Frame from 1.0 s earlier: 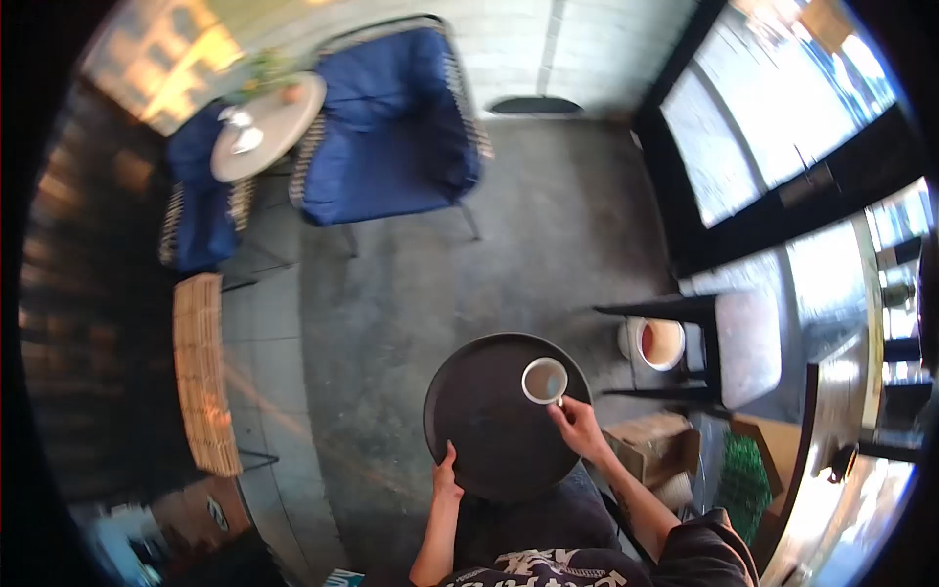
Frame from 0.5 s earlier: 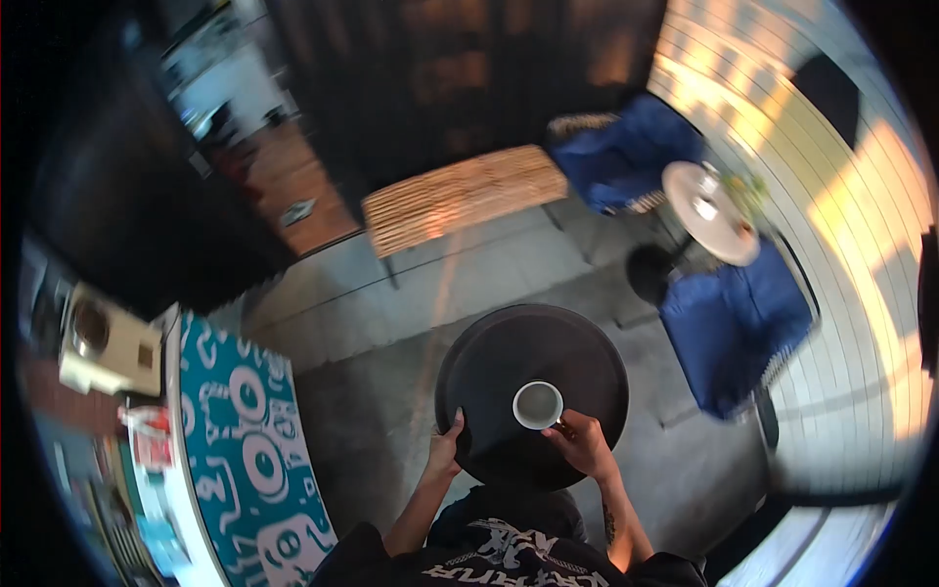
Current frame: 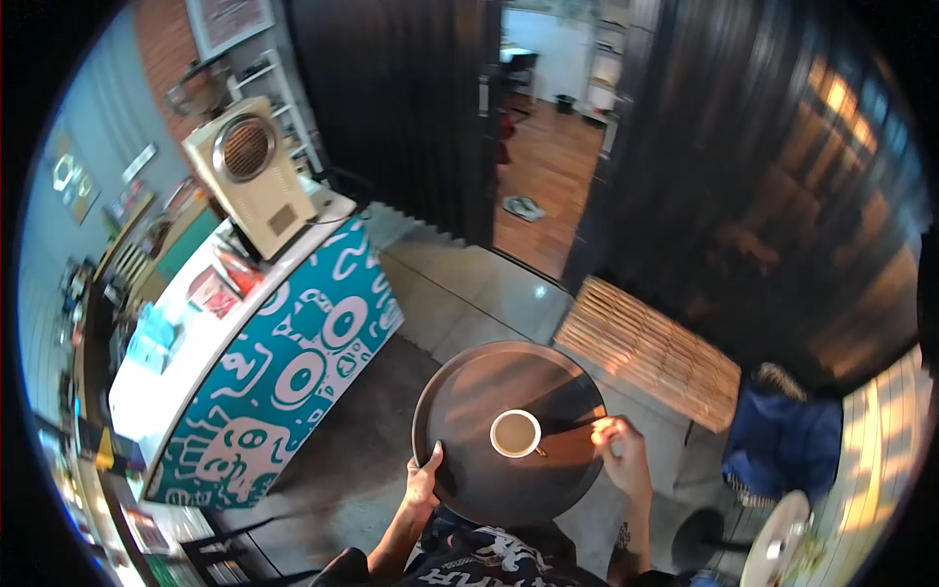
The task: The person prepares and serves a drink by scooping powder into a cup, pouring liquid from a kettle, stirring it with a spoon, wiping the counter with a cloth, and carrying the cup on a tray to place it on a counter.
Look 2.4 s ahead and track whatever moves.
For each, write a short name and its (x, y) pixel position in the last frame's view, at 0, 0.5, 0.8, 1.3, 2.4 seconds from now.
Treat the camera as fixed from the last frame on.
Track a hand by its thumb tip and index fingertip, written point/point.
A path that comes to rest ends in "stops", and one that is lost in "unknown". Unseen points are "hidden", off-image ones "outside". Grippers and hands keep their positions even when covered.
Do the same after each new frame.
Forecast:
round dark serving tray: (509, 433) (456, 260) (445, 203) (429, 134) (314, 125)
cup with orange handle: (515, 433) (465, 259) (451, 200) (434, 131) (316, 120)
left hand: (439, 447)/(445, 446) (402, 279)/(407, 284) (398, 212)/(400, 221) (394, 140)/(394, 149) (292, 137)/(299, 139)
right hand: (590, 436)/(596, 424) (516, 227)/(522, 233) (500, 177)/(503, 187) (467, 114)/(469, 124) (331, 104)/(335, 109)

